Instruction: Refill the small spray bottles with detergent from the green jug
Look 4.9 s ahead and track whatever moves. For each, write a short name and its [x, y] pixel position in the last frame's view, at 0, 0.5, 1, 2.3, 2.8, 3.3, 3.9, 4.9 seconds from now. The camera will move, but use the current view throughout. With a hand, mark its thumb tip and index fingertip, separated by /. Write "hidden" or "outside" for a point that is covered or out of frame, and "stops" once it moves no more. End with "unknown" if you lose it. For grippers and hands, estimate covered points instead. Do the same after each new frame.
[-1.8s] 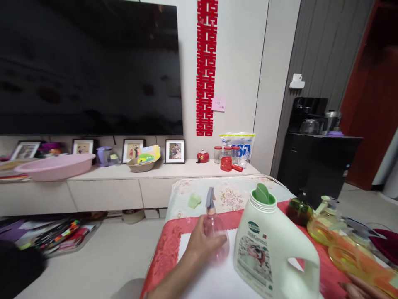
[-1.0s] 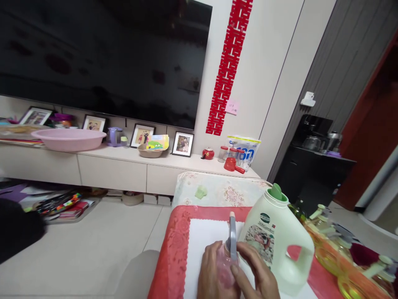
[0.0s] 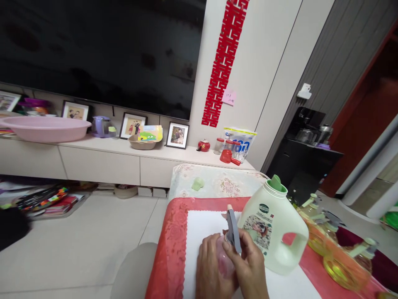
pink translucent spray bottle: [225, 260] [226, 257] [226, 256] [226, 253] [227, 255] [229, 255] [231, 255] [251, 279]
grey trigger spray head: [233, 229] [233, 228] [232, 227] [231, 224] [232, 227] [233, 224] [238, 209] [208, 206]
left hand: [224, 252]/[222, 237] [229, 251]/[224, 237] [232, 253]/[222, 235] [234, 257]/[221, 235] [235, 256]/[223, 232] unknown
right hand: [226, 240]/[227, 237] [224, 243]/[228, 221] [231, 242]/[233, 218] [228, 241]/[238, 214] [227, 240]/[244, 210] [230, 239]/[240, 209] [241, 223]/[241, 214] [211, 209]/[212, 210]

